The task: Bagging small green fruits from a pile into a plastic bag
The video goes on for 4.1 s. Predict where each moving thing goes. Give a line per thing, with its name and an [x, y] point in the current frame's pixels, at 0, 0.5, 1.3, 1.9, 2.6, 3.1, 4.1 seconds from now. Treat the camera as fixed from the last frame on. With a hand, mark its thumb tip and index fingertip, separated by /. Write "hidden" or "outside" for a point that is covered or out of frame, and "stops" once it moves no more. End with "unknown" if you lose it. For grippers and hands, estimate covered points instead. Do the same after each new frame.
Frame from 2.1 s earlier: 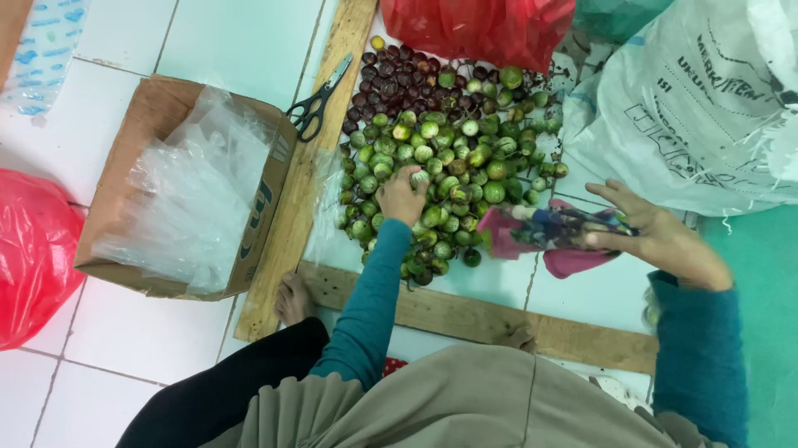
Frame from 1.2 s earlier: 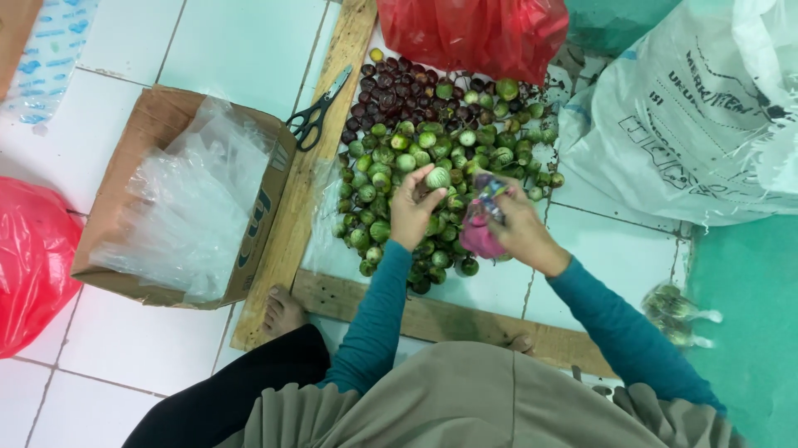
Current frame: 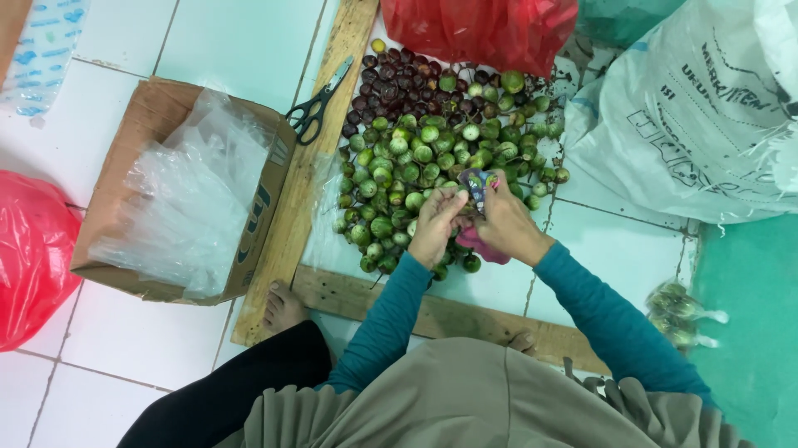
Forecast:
left hand: [465, 193]/[465, 190] [450, 184]/[451, 172] [473, 198]/[473, 185] [454, 187]/[462, 179] [457, 191]/[460, 177] [461, 199]/[457, 182] [459, 197]/[459, 201]
right hand: [474, 218]/[481, 198] [480, 226]/[483, 215] [500, 206]/[499, 191] [493, 215]/[493, 211] [479, 227]/[479, 220] [480, 230]/[474, 216] [485, 224]/[490, 231]

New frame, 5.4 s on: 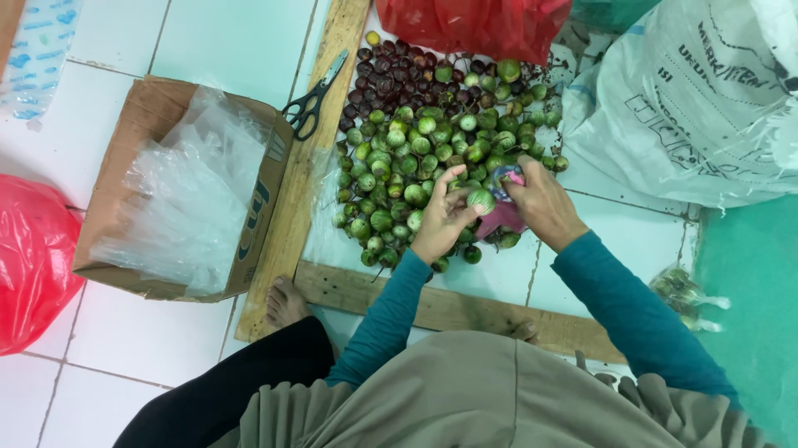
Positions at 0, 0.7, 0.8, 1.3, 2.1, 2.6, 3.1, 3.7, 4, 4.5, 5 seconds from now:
pink and floral cloth: [503, 202] [507, 203] [493, 208] [489, 211] [484, 209] [480, 206] [480, 216] [476, 216] [459, 234] [438, 214] [431, 216]
small round green fruit: [480, 202] [463, 198] [468, 202] [465, 198] [463, 185] [462, 187] [465, 194] [462, 195] [442, 185] [405, 174] [405, 194]
left hand: [481, 208]/[463, 166] [451, 192]/[457, 176] [458, 192]/[465, 177] [451, 187]/[473, 183] [460, 187]/[465, 172] [454, 188]/[459, 173] [465, 193]/[464, 176] [459, 194]/[455, 169] [430, 187]/[431, 171] [388, 174]/[407, 169] [399, 181]/[414, 207]
right hand: [510, 186]/[509, 184] [512, 190]/[521, 196] [490, 204]/[499, 204] [496, 208]/[498, 210] [479, 219]/[483, 210] [480, 209]/[483, 205] [482, 213]/[481, 203] [482, 208]/[488, 190] [465, 226]/[463, 212] [447, 202]/[450, 196] [423, 208]/[427, 212]

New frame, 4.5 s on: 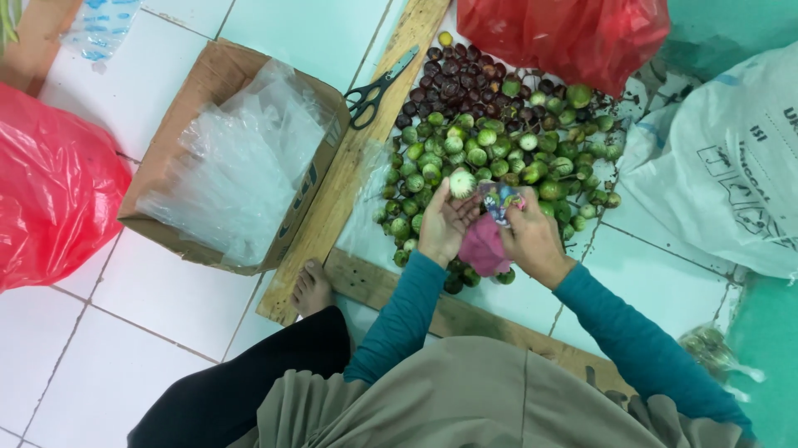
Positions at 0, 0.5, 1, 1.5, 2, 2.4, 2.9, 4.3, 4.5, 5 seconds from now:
pink and floral cloth: [490, 230] [484, 232] [495, 219] [489, 224] [490, 243] [509, 248] [540, 272] [519, 246] [523, 252] [558, 290]
small round green fruit: [463, 184] [461, 205] [486, 182] [486, 188] [483, 200] [511, 202] [550, 231] hidden hidden hidden
small clear plastic bag: [368, 194] [368, 194] [372, 187] [399, 162] [461, 158] [503, 172] [499, 193] [491, 209] [493, 209] [390, 160]
left hand: [447, 181]/[465, 179] [459, 191]/[465, 219] [369, 221]/[340, 218] [399, 197]/[399, 171] [479, 230]/[466, 168] [482, 215]/[482, 167] [488, 204]/[494, 181] [478, 213]/[492, 193] [470, 204]/[483, 183] [362, 160]/[365, 143]
right hand: [502, 221]/[507, 215] [477, 222]/[479, 226] [483, 200]/[506, 198] [491, 202]/[499, 203] [493, 207]/[496, 214] [520, 206]/[517, 214] [559, 243]/[553, 237] [522, 228]/[527, 228] [527, 218]/[534, 227] [543, 287]/[550, 292]

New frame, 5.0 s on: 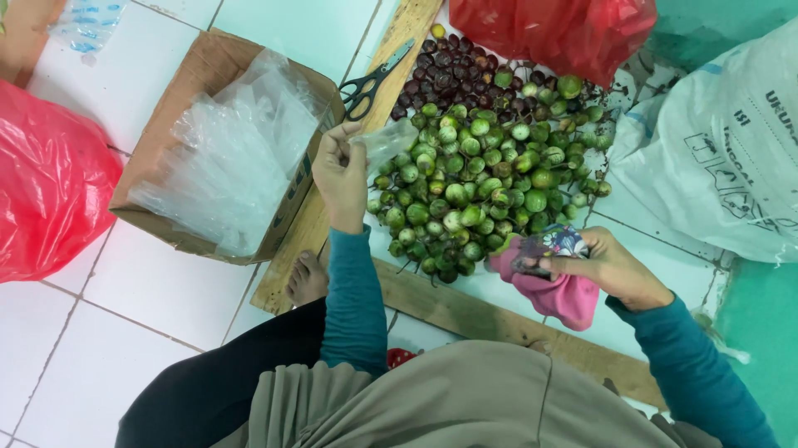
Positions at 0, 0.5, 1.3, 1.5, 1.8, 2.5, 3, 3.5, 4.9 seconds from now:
pink and floral cloth: [551, 271] [541, 258] [539, 254] [532, 247] [511, 231] [514, 226] [511, 217] [520, 243] [516, 223]
small round green fruit: hidden hidden [386, 162] [455, 173] [497, 193] [495, 188] [496, 196] [507, 199] [501, 205]
small clear plastic bag: [384, 144] [382, 153] [405, 136] stops
left hand: [356, 147]/[360, 129] [376, 175]/[378, 176] [394, 165]/[380, 148] [463, 180]/[450, 153] [505, 206]/[494, 166] [504, 204]/[482, 160] [503, 205]/[492, 156] [508, 210]/[507, 163] [494, 196]/[498, 206]
right hand: [536, 268]/[543, 273] [531, 245]/[539, 253] [526, 241]/[532, 248] [513, 238]/[528, 226] [511, 223]/[512, 210] [514, 220]/[515, 205] [509, 231]/[511, 217] [497, 218]/[517, 214] [509, 222]/[520, 230]

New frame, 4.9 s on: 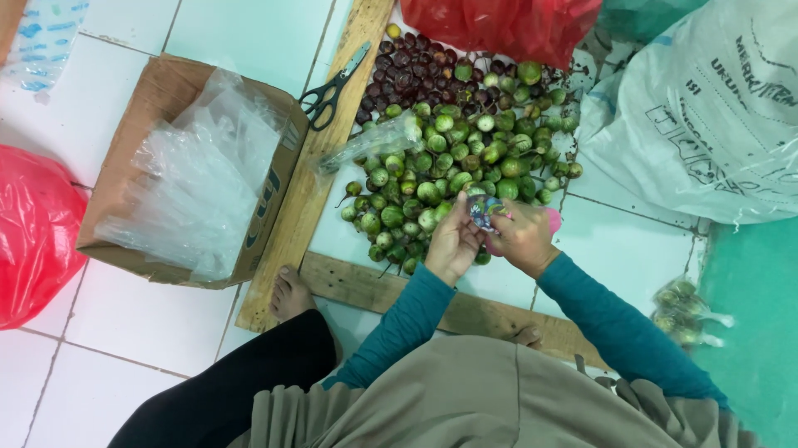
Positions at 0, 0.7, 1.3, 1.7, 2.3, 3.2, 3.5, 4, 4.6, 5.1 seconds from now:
pink and floral cloth: [489, 219] [480, 228] [481, 229] [487, 230] [485, 221] [487, 239] [506, 231] [509, 218] [494, 210] [500, 221]
small round green fruit: [473, 203] [460, 197] [462, 195] [464, 190] [466, 195] [470, 199] [481, 196] [478, 199] [471, 198] [452, 194]
left hand: [464, 195]/[470, 204] [449, 197]/[456, 199] [451, 193]/[456, 192] [459, 187]/[463, 187] [460, 196]/[457, 177] [476, 207]/[468, 176] [484, 206]/[470, 168] [476, 212]/[455, 169] [484, 209]/[467, 187] [462, 197]/[445, 182]
right hand: [481, 219]/[493, 226] [473, 230]/[491, 232] [471, 226]/[491, 231] [482, 226]/[503, 234] [478, 232]/[489, 235] [480, 235]/[486, 223] [505, 218]/[511, 211] [510, 213]/[519, 208] [491, 222]/[499, 218] [492, 226]/[495, 215]

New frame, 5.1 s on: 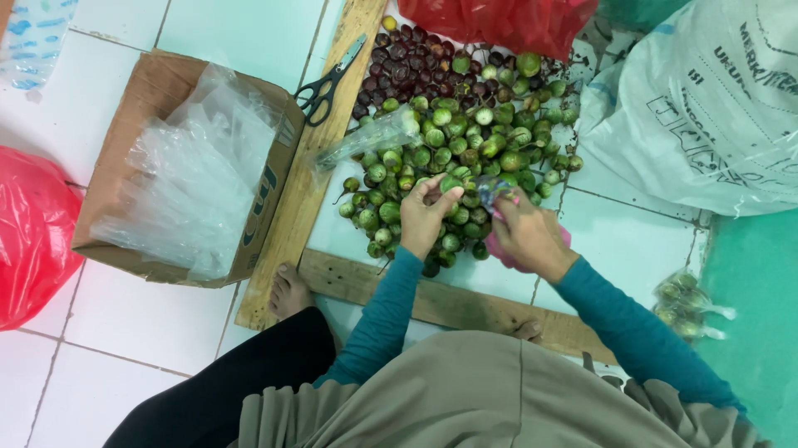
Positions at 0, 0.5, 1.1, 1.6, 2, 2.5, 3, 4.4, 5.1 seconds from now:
pink and floral cloth: [500, 214] [507, 198] [508, 200] [504, 208] [496, 200] [520, 210] [508, 204] [516, 217] [530, 237]
small round green fruit: [451, 188] [476, 199] [475, 201] [449, 194] [466, 206] [489, 177] [473, 168] hidden hidden
small clear plastic bag: [369, 138] [369, 138] [369, 138] [369, 138] [369, 138] [366, 140] [360, 159] [397, 139] [381, 144]
left hand: [461, 191]/[445, 176] [476, 196]/[474, 196] [473, 196]/[475, 204] [436, 184]/[455, 200] [469, 198]/[466, 203] [431, 142]/[421, 139] [395, 156]/[395, 158] [379, 128]/[386, 105] [449, 220]/[436, 202]
right hand: [492, 219]/[496, 209] [515, 194]/[510, 191] [514, 198]/[514, 199] [504, 205]/[512, 215] [492, 206]/[494, 203] [509, 185]/[520, 181] [490, 176]/[504, 175] [501, 188]/[519, 181] [518, 209]/[534, 210]

